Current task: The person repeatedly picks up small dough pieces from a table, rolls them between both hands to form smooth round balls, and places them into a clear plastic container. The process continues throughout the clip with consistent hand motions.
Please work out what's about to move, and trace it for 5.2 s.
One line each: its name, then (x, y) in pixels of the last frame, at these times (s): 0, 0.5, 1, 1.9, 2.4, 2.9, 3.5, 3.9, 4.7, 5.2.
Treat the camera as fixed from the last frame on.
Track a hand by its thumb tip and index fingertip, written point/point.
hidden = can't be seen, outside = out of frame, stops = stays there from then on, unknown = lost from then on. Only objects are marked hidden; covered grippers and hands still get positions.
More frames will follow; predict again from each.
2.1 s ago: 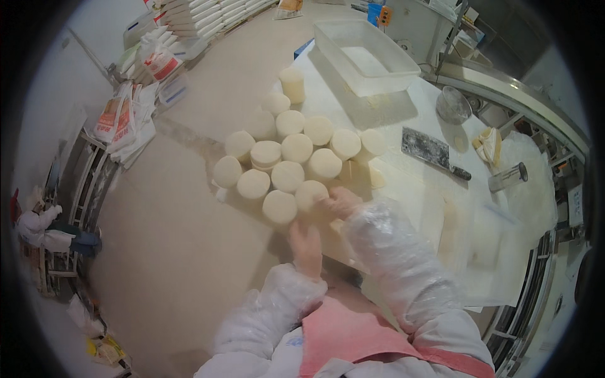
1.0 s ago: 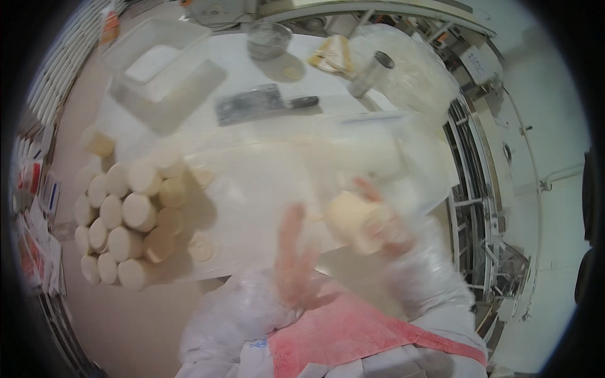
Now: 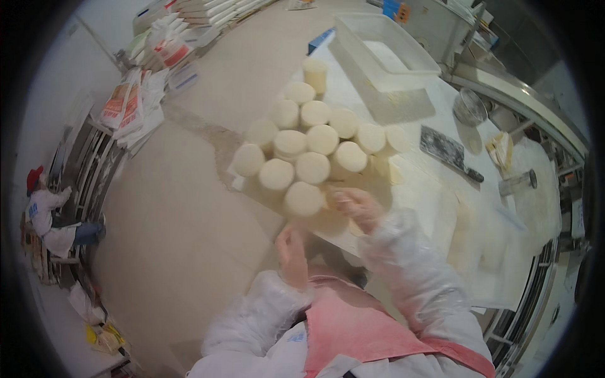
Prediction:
stack of round dough wrappers: (304, 199) (390, 234) (405, 246) (493, 206) stops
stack of round dough wrappers: (398, 139) (398, 139) (398, 139) (398, 139) (393, 135) (410, 163) (506, 241) (457, 232) hidden hidden
stack of round dough wrappers: (371, 137) (371, 137) (371, 137) (371, 137) (371, 137) (371, 137) (371, 137) (371, 137) (392, 159) (416, 194)
left hand: (298, 235)/(298, 228) (327, 259)/(328, 243) (390, 236)/(389, 229) (433, 222)/(424, 201) (394, 166)/(388, 155) (387, 204)/(389, 193) (458, 229)/(455, 199) (459, 244)/(452, 216) (369, 198)/(366, 177) (381, 213)/(381, 195)
right hand: (340, 203)/(337, 200) (371, 224)/(388, 208) (400, 254)/(410, 235) (488, 200)/(483, 203) (390, 148)/(396, 138) (401, 172)/(419, 159) (498, 237)/(501, 229) (464, 232)/(460, 231) (388, 162)/(397, 148) (402, 192)/(422, 180)

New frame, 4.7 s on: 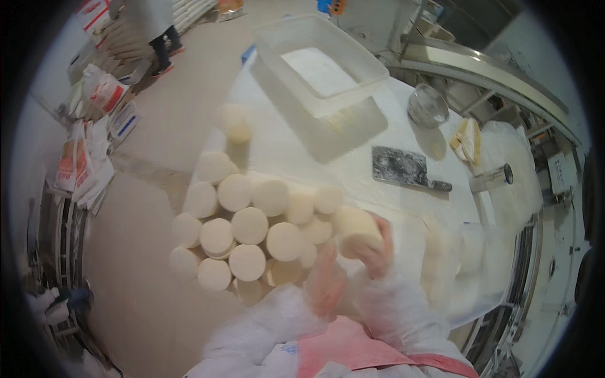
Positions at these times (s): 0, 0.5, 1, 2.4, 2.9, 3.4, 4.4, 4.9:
stack of round dough wrappers: (357, 232) (389, 251) (470, 290) hidden hidden (456, 284) stops
stack of round dough wrappers: (328, 199) (328, 199) (328, 199) (366, 223) (375, 265) (470, 296) hidden hidden
stack of round dough wrappers: (300, 208) (300, 208) (300, 208) (300, 208) (300, 208) (300, 208) (300, 208) (306, 195)
left hand: (337, 272)/(330, 250) (351, 282)/(350, 262) (444, 299)/(445, 274) (322, 305)/(322, 299) (352, 269)/(352, 254) (457, 309)/(462, 283) (317, 316)/(319, 305) (321, 308)/(320, 298)
right hand: (352, 237)/(362, 214) (372, 251)/(393, 233) (463, 294)/(464, 275) (350, 211)/(362, 188) (369, 265)/(388, 239) (463, 300)/(462, 282) (331, 211)/(341, 206) (304, 195)/(313, 178)

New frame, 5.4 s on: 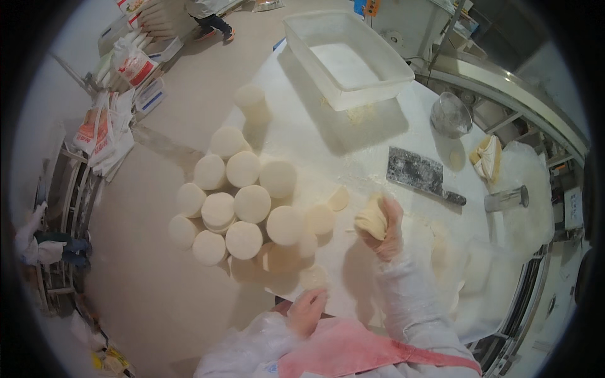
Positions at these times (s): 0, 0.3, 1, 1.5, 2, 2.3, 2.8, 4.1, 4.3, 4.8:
stack of round dough wrappers: (372, 218) (356, 212) (374, 301) (482, 274) (467, 257) hidden hidden hidden hidden hidden
stack of round dough wrappers: (320, 219) (320, 219) (320, 219) (320, 219) (320, 219) (320, 219) (328, 214) (300, 296) (303, 301) (360, 279)
left hand: (326, 298)/(325, 294) (330, 299)/(330, 293) (358, 278)/(366, 263) (438, 310)/(438, 283) (424, 317)/(426, 293) (351, 319)/(348, 302) (306, 308)/(305, 298) (296, 298)/(300, 280) (289, 293)/(307, 280) (331, 304)/(325, 288)
right hand: (347, 216)/(366, 189) (349, 214)/(365, 195) (372, 294)/(392, 265) (482, 266)/(475, 262) (467, 255)/(468, 254) (488, 252)/(494, 246) (328, 213)/(334, 200) (316, 227)/(320, 226) (332, 253)/(337, 246) (353, 274)/(364, 249)

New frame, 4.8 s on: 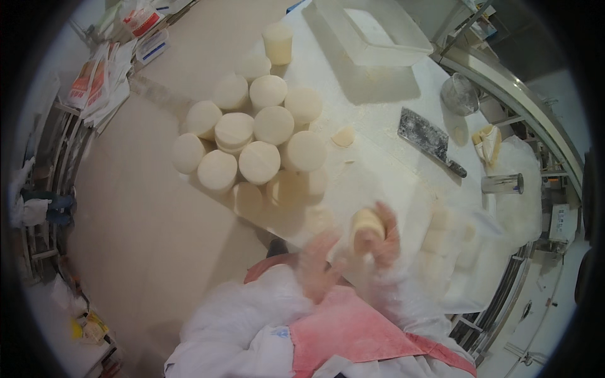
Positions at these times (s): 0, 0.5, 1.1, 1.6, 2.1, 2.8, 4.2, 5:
stack of round dough wrappers: (367, 228) (363, 183) (405, 247) (466, 273) (442, 252) hidden (443, 255) hidden
stack of round dough wrappers: (305, 151) (305, 151) (305, 151) (305, 151) (305, 151) (312, 164) (449, 282) hidden
stack of round dough wrappers: (259, 162) (259, 162) (259, 162) (259, 162) (259, 162) (259, 162) (259, 162) (276, 167)
left hand: (336, 252)/(331, 233) (312, 232)/(307, 223) (403, 247)/(409, 212) (480, 270)/(480, 242) (430, 266)/(424, 245) (313, 190)/(307, 173) (428, 280)/(422, 252) (278, 197)/(278, 182)
right hand: (360, 221)/(373, 197) (349, 173)/(360, 156) (422, 242)/(406, 223) (477, 279)/(481, 255) (450, 254)/(444, 248) (312, 170)/(319, 155) (443, 286)/(441, 273) (279, 174)/(287, 159)

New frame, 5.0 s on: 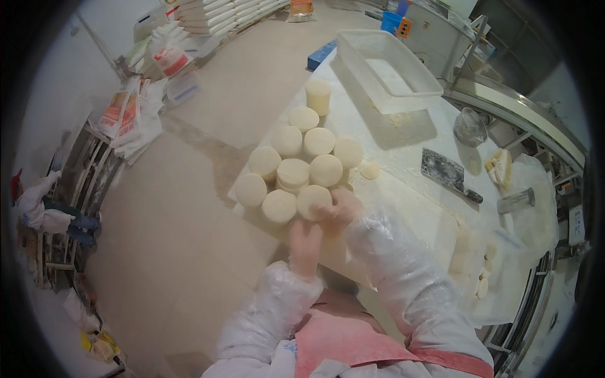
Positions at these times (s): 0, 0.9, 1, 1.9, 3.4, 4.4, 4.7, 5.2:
clear plastic container with blue handles: (487, 269) (487, 269) (487, 269) (487, 269) (487, 269) (487, 269) (487, 269) (464, 287)
stack of round dough wrappers: (314, 202) (420, 269) (472, 291) hidden hidden hidden (493, 304) hidden
stack of round dough wrappers: hidden (342, 195) (342, 195) (342, 195) (357, 180) (505, 285) (488, 268) (489, 269)
left hand: (317, 229)/(315, 216) (415, 252)/(416, 246) (464, 291)/(462, 268) (403, 308)/(416, 285) (360, 282)/(362, 278) (474, 288)/(470, 253) (463, 291)/(466, 265) (460, 274)/(454, 253)
right hand: (315, 209)/(320, 196) (411, 273)/(430, 249) (472, 298)/(479, 270) (453, 235)/(447, 236) (383, 190)/(387, 180) (500, 290)/(498, 274) (490, 269)/(485, 272) (515, 272)/(512, 267)

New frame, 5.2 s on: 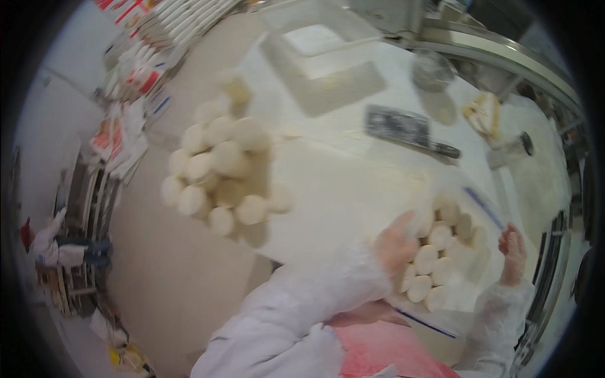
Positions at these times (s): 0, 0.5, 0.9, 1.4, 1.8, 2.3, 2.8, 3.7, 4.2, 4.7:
stack of round dough wrappers: (251, 209) (251, 209) (255, 211) (289, 215) (294, 204) (272, 237) (192, 254) (300, 289) (459, 306) (478, 284)
left hand: (421, 244)/(414, 217) (268, 273)/(275, 267) (271, 257)/(270, 246) (265, 264)/(265, 248) (263, 268)/(267, 259) (246, 225)/(276, 216) (183, 236)/(215, 216) (299, 268)/(315, 254) (469, 281)/(473, 267) (451, 259)/(453, 228)
right hand: (511, 234)/(507, 227) (297, 192)/(307, 195) (269, 211)/(277, 202) (281, 215)/(299, 187) (293, 200)/(299, 180) (269, 249)/(299, 215) (274, 210)/(288, 208) (362, 289)/(373, 268) (497, 281)/(477, 260) (483, 276)/(482, 267)

